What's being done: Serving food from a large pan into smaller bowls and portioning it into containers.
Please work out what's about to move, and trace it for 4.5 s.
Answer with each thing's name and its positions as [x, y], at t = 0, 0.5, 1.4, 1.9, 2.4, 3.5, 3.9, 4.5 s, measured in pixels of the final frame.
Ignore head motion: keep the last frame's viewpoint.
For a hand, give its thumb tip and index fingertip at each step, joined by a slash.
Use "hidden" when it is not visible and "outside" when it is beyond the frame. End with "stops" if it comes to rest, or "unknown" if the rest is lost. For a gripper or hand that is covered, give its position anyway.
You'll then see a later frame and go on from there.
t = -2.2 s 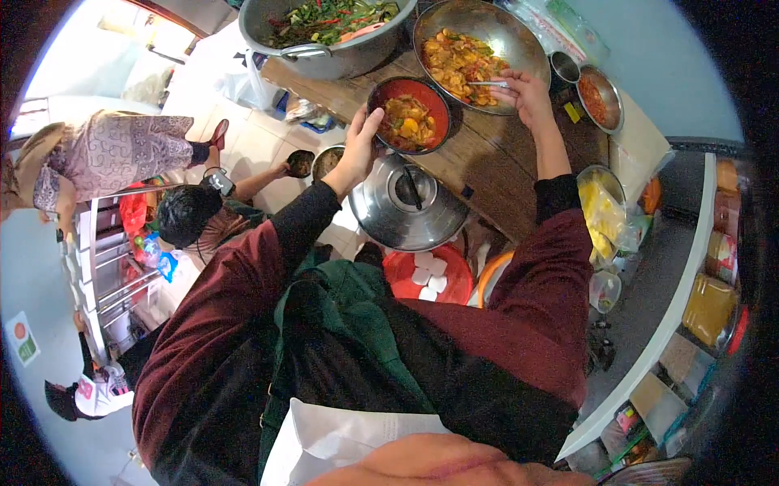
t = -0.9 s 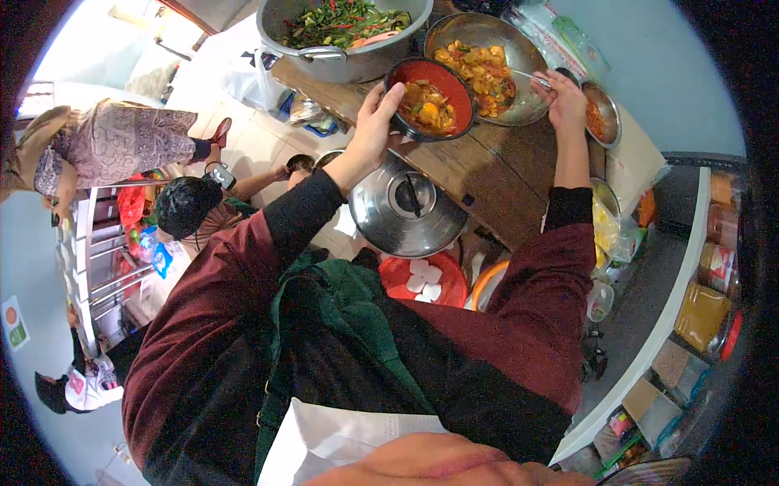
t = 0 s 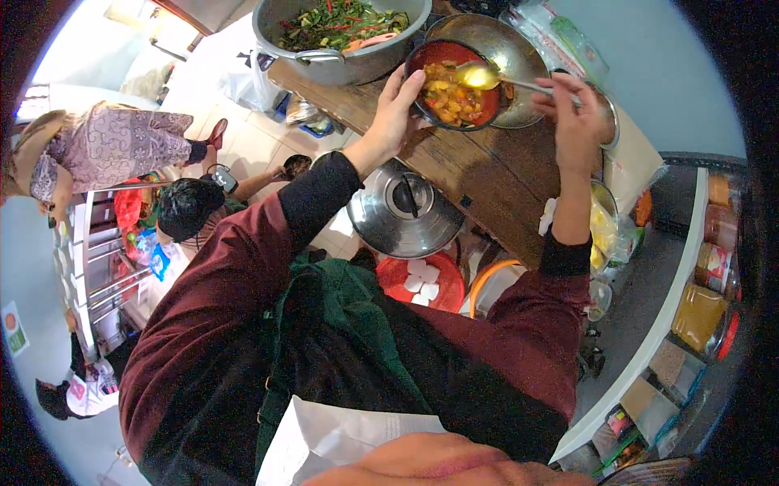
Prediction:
red and black bowl: [453, 85] [407, 116] [403, 123] [402, 120] [411, 119] [418, 121] stops
metal spoon: [511, 83] [524, 91] [489, 98] [504, 80] [491, 97] [504, 92] [476, 92] [511, 91]
left hand: [423, 74]/[427, 67] [372, 111]/[376, 98] [371, 118]/[374, 106] [372, 115]/[373, 105] [383, 113]/[382, 104] stops
right hand: [563, 90]/[558, 78] [538, 87]/[534, 81] [511, 89]/[506, 86] [522, 78]/[517, 73] [506, 93]/[501, 89] [524, 95]/[523, 91] [510, 98]/[504, 92] [526, 88]/[519, 84]

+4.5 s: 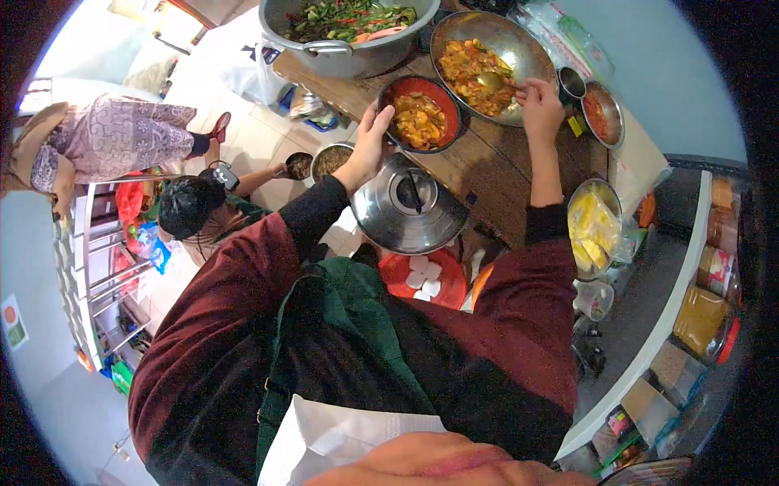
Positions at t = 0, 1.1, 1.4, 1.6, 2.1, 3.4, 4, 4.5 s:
red and black bowl: [419, 114] [413, 115] [413, 114] [415, 112] [416, 112] [205, 272] [167, 332] [167, 346]
metal spoon: [511, 85] [480, 101] [484, 99] [494, 96] [512, 85] [217, 313] [169, 366] [174, 370]
left hand: [387, 108]/[386, 99] [385, 109]/[386, 101] [385, 107]/[386, 99] [385, 108]/[385, 100] [384, 106]/[382, 97] [172, 281]/[181, 246] [151, 341]/[150, 313] [154, 356]/[150, 328]
right hand: [526, 81]/[519, 77] [509, 107]/[506, 104] [512, 103]/[508, 99] [515, 99]/[512, 95] [533, 91]/[528, 85] [228, 341]/[214, 312] [162, 386]/[145, 367] [164, 383]/[150, 363]

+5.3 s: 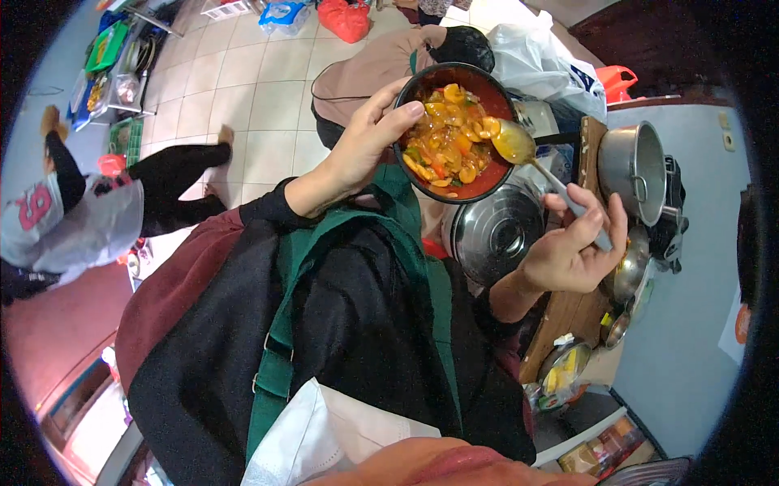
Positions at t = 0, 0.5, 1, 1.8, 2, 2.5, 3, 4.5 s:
red and black bowl: [455, 132] [426, 121] [334, 89] [173, 68] [172, 48] outside outside outside
metal spoon: [550, 179] [514, 153] [412, 95] [214, 28] [207, 19] outside outside outside
left hand: [418, 103]/[429, 85] [386, 104]/[393, 82] [287, 82]/[304, 62] [147, 80]/[164, 65] [147, 59]/[162, 47] [156, 9]/[168, 4] outside outside
right hand: [597, 209]/[614, 194] [567, 171]/[578, 151] [464, 86]/[475, 68] outside outside outside outside unknown

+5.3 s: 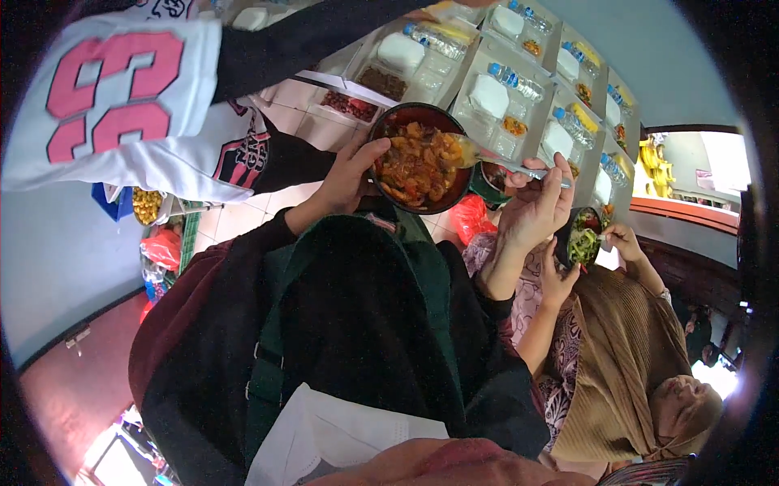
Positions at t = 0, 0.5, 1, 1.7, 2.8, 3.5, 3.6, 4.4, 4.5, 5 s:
red and black bowl: [420, 158] [406, 127] [385, 101] [338, 114] [459, 73] [433, 63] [431, 66] [439, 77] [435, 73] [396, 46]
metal spoon: [509, 165] [491, 111] [495, 75] [452, 72] [531, 103] [500, 106] [493, 102] [500, 108] [494, 103] [471, 72]
left hand: [382, 141]/[390, 130] [375, 115]/[379, 108] [354, 101]/[353, 94] [304, 127]/[306, 113] [429, 49]/[431, 45] [412, 31]/[425, 33] [413, 32]/[425, 36] [416, 42]/[433, 49] [412, 42]/[424, 45] [372, 33]/[373, 27]
right hand: [560, 174]/[557, 155] [541, 117]/[536, 106] [534, 77]/[530, 70] [466, 74]/[461, 69] [575, 109]/[575, 102] [552, 124]/[562, 117] [540, 113]/[552, 106] [549, 122]/[551, 113] [539, 116]/[543, 107] [513, 83]/[514, 77]

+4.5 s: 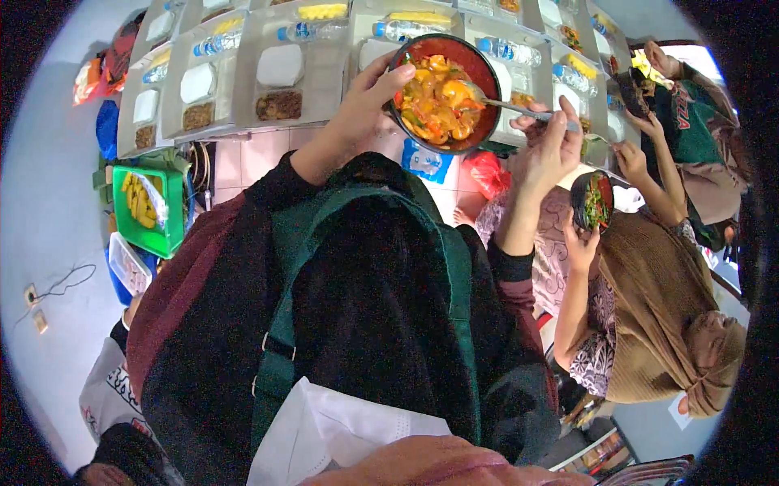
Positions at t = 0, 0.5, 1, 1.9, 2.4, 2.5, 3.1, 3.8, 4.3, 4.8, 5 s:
red and black bowl: [443, 94] [381, 66] [363, 56] [346, 58] [348, 59] [348, 60] [389, 68] [435, 88] [444, 93] [445, 102] [448, 105]
metal spoon: [511, 107] [473, 72] [485, 68] [456, 77] [453, 78] [461, 76] [485, 71] [530, 86] [522, 80] [505, 80] [496, 78]
left hand: [408, 69]/[414, 58] [350, 63]/[342, 49] [329, 60]/[322, 49] [300, 69]/[301, 57] [303, 68]/[306, 56] [305, 69]/[306, 56] [345, 65]/[347, 52] [395, 79]/[403, 61] [401, 77]/[408, 62] [406, 82]/[411, 70] [410, 83]/[413, 71]
right hand: [563, 116]/[561, 100] [523, 77]/[520, 65] [531, 79]/[530, 69] [482, 83]/[479, 81] [479, 88]/[476, 85] [484, 87]/[480, 85] [535, 65]/[533, 45] [579, 88]/[577, 73] [562, 90]/[566, 70] [555, 78]/[551, 58] [539, 72]/[534, 56]

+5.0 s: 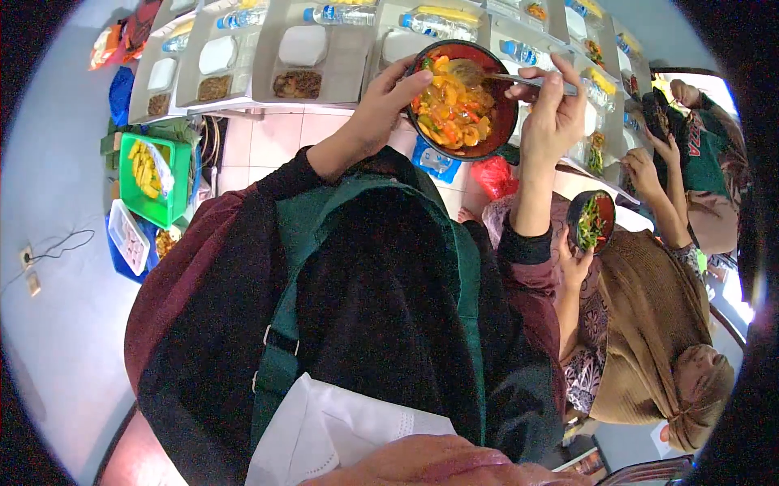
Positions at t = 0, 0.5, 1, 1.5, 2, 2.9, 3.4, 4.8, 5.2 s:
red and black bowl: [461, 100] [456, 103] [459, 94] [455, 93] [457, 97] [406, 70] [348, 57] [399, 77] [408, 82]
metal spoon: [511, 78] [499, 80] [549, 98] [530, 130] [528, 126] [512, 75] [479, 77] [465, 78] [452, 81]
left hand: [425, 74]/[430, 64] [426, 79]/[424, 67] [418, 68]/[429, 62] [429, 74]/[428, 54] [425, 77]/[426, 60] [367, 57]/[376, 53] [299, 60]/[316, 53] [356, 60]/[369, 52] [361, 61]/[373, 52]
right hand: [555, 76]/[552, 60] [544, 78]/[537, 66] [606, 116]/[603, 99] [575, 126]/[579, 101] [577, 120]/[573, 104] [570, 86]/[564, 72] [511, 75]/[507, 69] [514, 71]/[508, 53] [501, 81]/[502, 63]

